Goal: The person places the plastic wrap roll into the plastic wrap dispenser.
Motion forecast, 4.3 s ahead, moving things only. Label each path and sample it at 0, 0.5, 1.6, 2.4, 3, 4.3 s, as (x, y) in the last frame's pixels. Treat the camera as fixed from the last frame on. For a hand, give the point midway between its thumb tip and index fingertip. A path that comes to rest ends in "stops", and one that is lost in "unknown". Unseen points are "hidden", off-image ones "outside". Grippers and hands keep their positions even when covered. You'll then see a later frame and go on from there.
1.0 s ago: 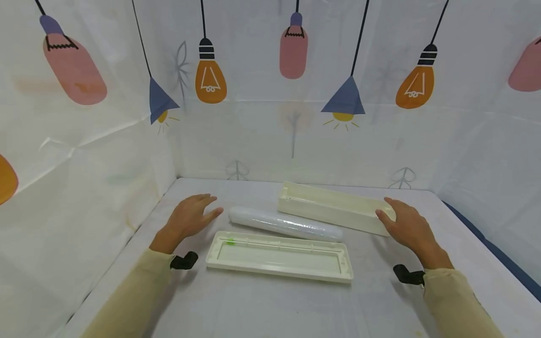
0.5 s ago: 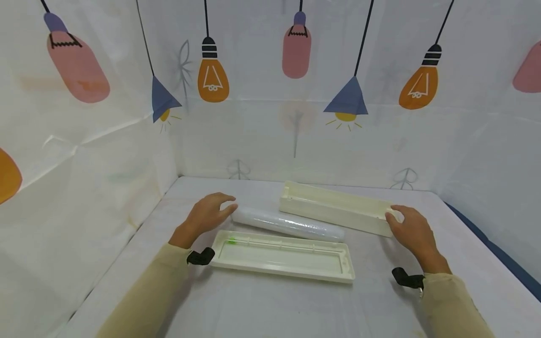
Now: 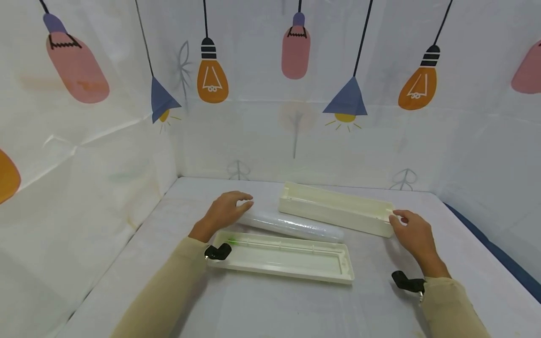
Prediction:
cream plastic dispenser box base: (336, 208) (336, 208) (337, 208) (336, 210) (335, 207) (319, 201)
left hand: (252, 202) (269, 197) (285, 192) (285, 194) (284, 193) (268, 185)
right hand: (399, 217) (399, 217) (400, 216) (400, 216) (398, 216) (377, 206)

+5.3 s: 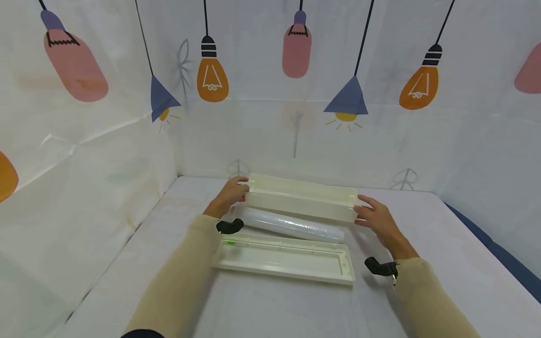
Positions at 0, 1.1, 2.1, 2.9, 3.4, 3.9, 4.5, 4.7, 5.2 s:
cream plastic dispenser box base: (301, 198) (285, 199) stops
plastic wrap roll: (288, 225) (288, 225) (288, 225) (287, 226) (286, 226) (286, 226) (288, 219) (288, 216) (289, 205)
left hand: (248, 184) (234, 190) (226, 205) (228, 212) (229, 214) (228, 216) (230, 211) (229, 207) (230, 199)
right hand: (360, 201) (344, 202) (348, 220) (342, 236) (342, 237) (342, 235) (347, 226) (347, 223) (349, 212)

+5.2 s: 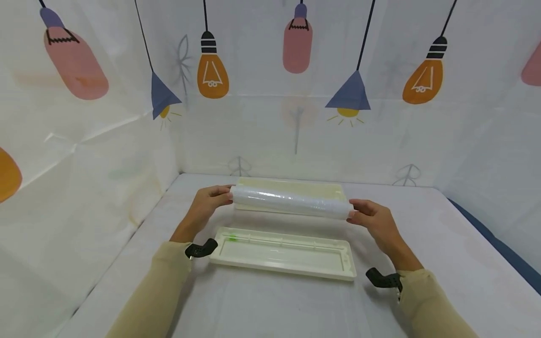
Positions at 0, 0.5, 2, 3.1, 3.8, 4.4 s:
plastic wrap roll: (291, 202) (291, 197) (293, 185) (291, 184) (290, 186) (289, 189)
left hand: (231, 196) (231, 193) (238, 178) stops
right hand: (351, 209) (350, 201) (351, 187) (347, 186) (346, 188) (343, 188)

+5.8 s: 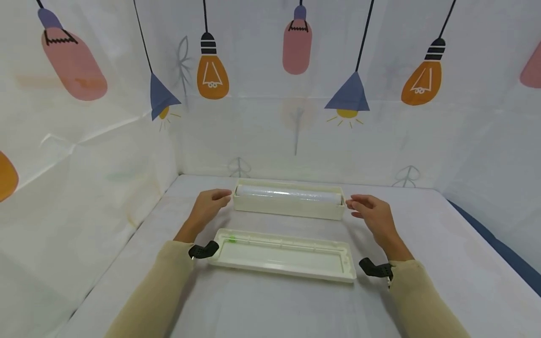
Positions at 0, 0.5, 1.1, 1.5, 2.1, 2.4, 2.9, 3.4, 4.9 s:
cream dispenser lid with green label: (282, 255) (282, 255) (282, 255) (282, 255) (283, 255) (283, 254) (281, 249) (280, 244) (288, 232)
left hand: (229, 196) (228, 214) (226, 227) (226, 230) (226, 233) (226, 232) (225, 221) (221, 214) (225, 210)
right hand: (353, 201) (353, 218) (355, 233) (353, 244) (347, 251) (348, 248) (348, 242) (348, 238) (359, 227)

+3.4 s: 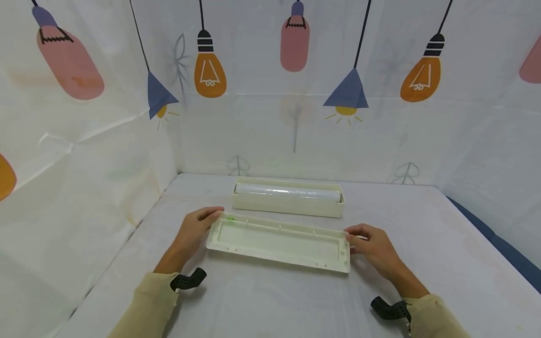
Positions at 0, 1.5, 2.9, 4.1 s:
cream dispenser lid with green label: (279, 242) (287, 230) (289, 211) (292, 190)
left hand: (220, 212) (224, 208) (224, 195) (226, 180)
right hand: (346, 236) (357, 224) (358, 207) (360, 189)

